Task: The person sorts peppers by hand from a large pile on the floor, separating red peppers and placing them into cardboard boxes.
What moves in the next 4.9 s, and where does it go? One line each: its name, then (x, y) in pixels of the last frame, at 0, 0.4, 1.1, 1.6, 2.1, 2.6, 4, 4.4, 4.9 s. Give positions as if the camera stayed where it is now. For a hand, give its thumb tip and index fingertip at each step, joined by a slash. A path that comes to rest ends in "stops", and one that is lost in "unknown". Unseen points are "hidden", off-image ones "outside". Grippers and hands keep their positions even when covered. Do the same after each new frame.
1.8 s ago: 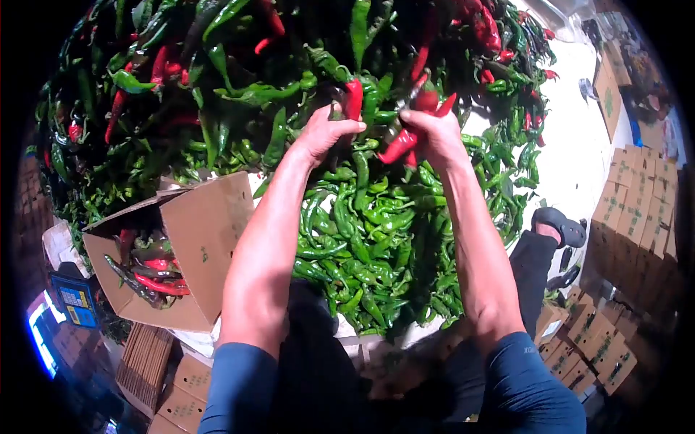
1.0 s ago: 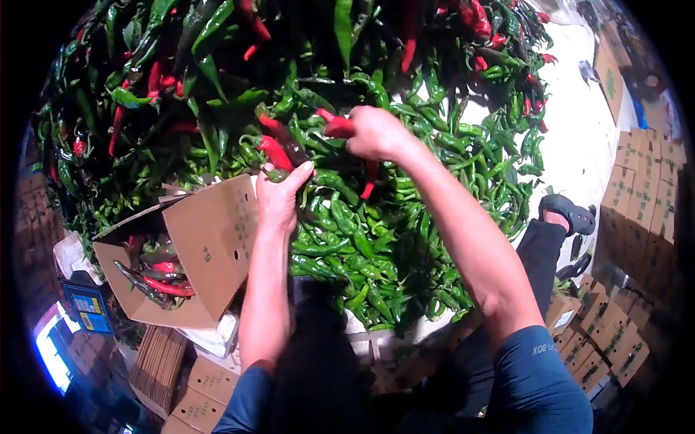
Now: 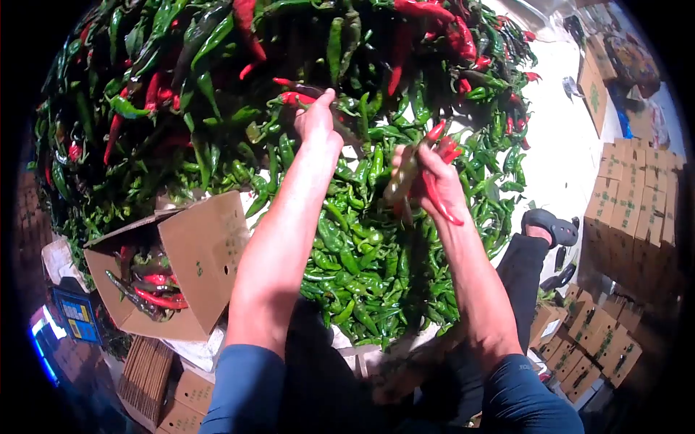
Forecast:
bunch of red and dark peppers: (304, 98) (287, 134) (354, 64) (357, 102) (387, 117) (433, 80) (406, 74) (391, 130) (360, 188)
bunch of red peppers: (432, 168) (411, 54) (462, 60) (486, 70) (510, 93) (483, 53) (444, 118) (463, 152) (424, 222)
left hand: (331, 89)/(320, 92) (318, 143)/(310, 136) (376, 77)/(373, 62) (374, 130)/(371, 110) (401, 153)/(401, 136) (451, 95)/(441, 90) (417, 95)/(421, 93) (397, 164)/(400, 147) (360, 224)/(376, 191)
right hand: (421, 149)/(404, 147) (385, 54)/(390, 57) (446, 75)/(457, 61) (474, 66)/(489, 48) (504, 91)/(509, 72) (471, 51)/(470, 51) (434, 132)/(430, 119) (464, 163)/(452, 156) (416, 234)/(403, 212)

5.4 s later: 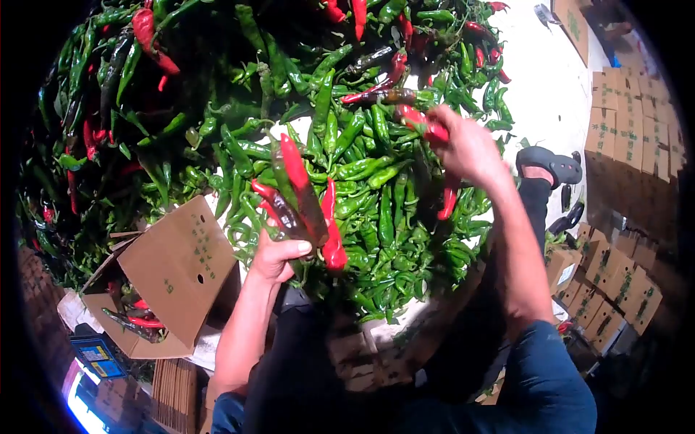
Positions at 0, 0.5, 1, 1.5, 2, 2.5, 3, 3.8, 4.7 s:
bunch of red and dark peppers: (299, 206) (280, 196) (278, 199) (272, 199) (278, 211) (269, 229) (256, 242) (244, 267) (139, 301)
bunch of red peppers: (437, 141) (385, 104) (396, 90) (386, 92) (414, 180) (449, 132) (436, 187) (164, 272) (164, 272)
dark pepper with red tip: (380, 98) (380, 98) (380, 98) (380, 98) (380, 98) (380, 98) (380, 98) (380, 98) (378, 193)
left hand: (306, 247)/(310, 211) (279, 230)/(287, 198) (278, 238)/(284, 206) (272, 237)/(275, 203) (281, 251)/(281, 219) (270, 266)/(270, 231) (254, 291)/(253, 252) (239, 306)/(244, 285) (126, 351)/(99, 326)
right hand: (441, 145)/(434, 118) (391, 107)/(382, 88) (392, 104)/(378, 69) (389, 96)/(377, 76) (404, 200)/(392, 172) (419, 161)/(416, 146) (353, 303)/(348, 236) (107, 314)/(99, 259) (399, 209)/(394, 190)

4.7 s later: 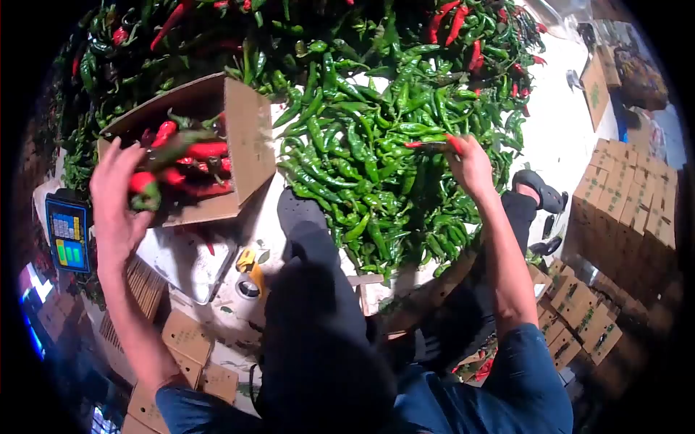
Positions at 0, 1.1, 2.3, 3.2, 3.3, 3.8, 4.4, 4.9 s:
bunch of red and dark peppers: (168, 165) (170, 196) hidden hidden hidden hidden hidden hidden
dark pepper with red tip: (432, 145) (496, 88) (451, 200) hidden hidden hidden hidden hidden
curved red pepper: (202, 235) (144, 284) (189, 143) (182, 149) (181, 150) (175, 154) stops
left hand: (138, 198)/(134, 144) (160, 279)/(161, 276) (194, 167)/(184, 123) (372, 172)/(371, 166) (391, 178)/(387, 169) (366, 107)/(352, 91) (284, 50)/(264, 67) (286, 46)/(284, 60)
right hand: (450, 156)/(450, 142) (494, 82)/(493, 76) (445, 192)/(442, 186) (532, 369)/(534, 366) (533, 374)/(533, 373) (489, 204)/(497, 179) (368, 28)/(404, 23) (364, 27)/(373, 20)

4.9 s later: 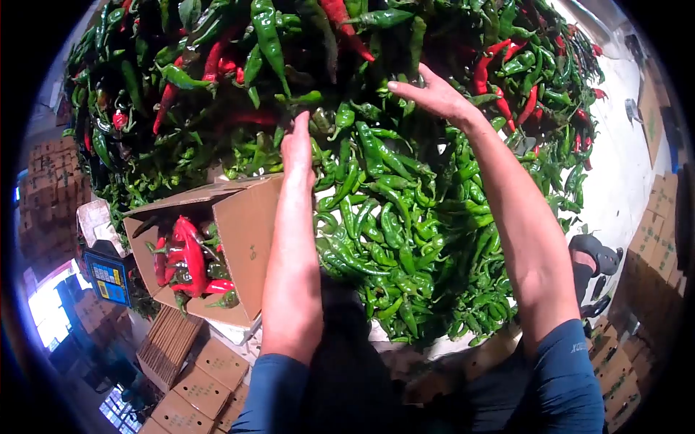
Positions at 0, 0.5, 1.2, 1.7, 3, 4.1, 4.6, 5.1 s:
handful of green peppers: (364, 136) (369, 126) (414, 172) (467, 249) (460, 240) hidden hidden hidden
bunch of brownish green peppers: hidden hidden (372, 189) (397, 266) (490, 299) (365, 120) (311, 123) (184, 259)
left hand: (305, 114)/(310, 123) (309, 115)/(325, 108) (351, 174)/(379, 161) (401, 261)/(425, 248) (417, 217)/(406, 207) (112, 322)/(93, 301) (173, 272)/(157, 246) (134, 283)/(125, 272)
right hand: (391, 87)/(406, 68) (396, 79)/(403, 81) (439, 165)/(422, 151) (493, 286)/(497, 270) (474, 321)/(476, 305) (370, 130)/(361, 120) (225, 196)/(200, 124) (212, 188)/(206, 167)

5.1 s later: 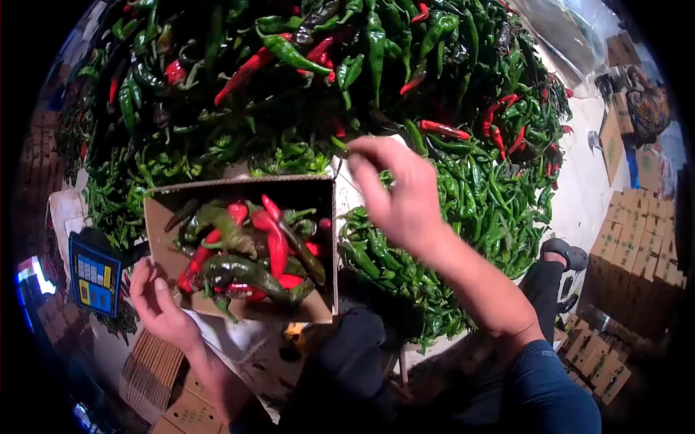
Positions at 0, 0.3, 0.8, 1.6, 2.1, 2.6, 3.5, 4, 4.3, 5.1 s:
open cardboard box of peppers: (241, 247) (241, 247) (254, 251) (256, 243) (263, 232) stops
handful of glossy red peppers: hidden hidden hidden (448, 180) (434, 163) (175, 244) (243, 233) stops
bunch of slender red and green peppers: (443, 129) (443, 129) (443, 129) (443, 129) (443, 129) (443, 129) (420, 126) (439, 118) (478, 176) (217, 274)
left hand: (155, 282)/(144, 265) (193, 208)/(177, 173) (196, 224)/(187, 202) (181, 184)/(178, 165) (326, 252)/(317, 204) (192, 324)/(122, 253) (272, 241)/(253, 200) (248, 238)/(239, 213) (305, 303)/(310, 280) (165, 287)/(152, 255)
right hand: (357, 164)/(354, 143) (323, 134)/(330, 130) (311, 137)/(321, 128) (450, 189)/(444, 164) (457, 179)/(441, 159) (339, 298)/(292, 211) (429, 139)/(430, 131) (434, 119)/(435, 119) (474, 179)/(471, 180) (236, 315)/(235, 218)

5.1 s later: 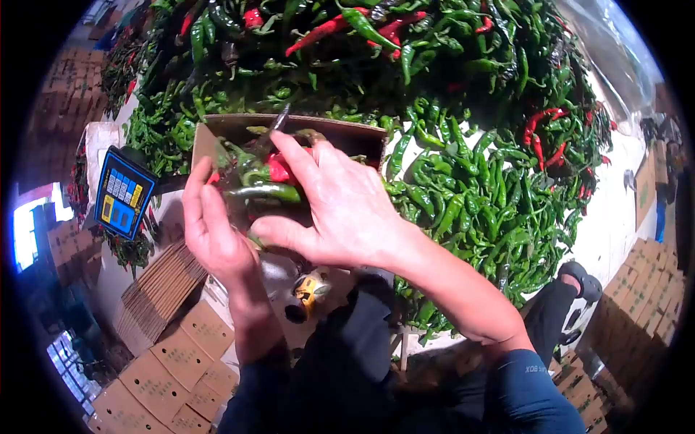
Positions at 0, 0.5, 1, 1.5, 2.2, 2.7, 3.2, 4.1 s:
open cardboard box of peppers: (285, 174) (285, 174) (285, 174) (285, 174) (290, 180) (334, 195) (624, 367) (567, 343)
bunch of slender red and green peppers: (261, 190) (322, 212) hidden hidden hidden hidden hidden hidden
small red pepper: hidden (507, 227) (552, 394) hidden hidden hidden hidden hidden
left hand: (207, 191)/(200, 162) (315, 208)/(296, 169) (341, 158)/(310, 119) (303, 158)/(291, 119) (209, 152)/(202, 161) (190, 107)/(180, 94) unknown
right hand: (273, 223)/(296, 139) (516, 227)/(505, 224) (546, 399)/(547, 397) outside (357, 214)/(370, 223) (466, 307)/(471, 290) (602, 423)/(598, 416) (548, 377)/(546, 375)

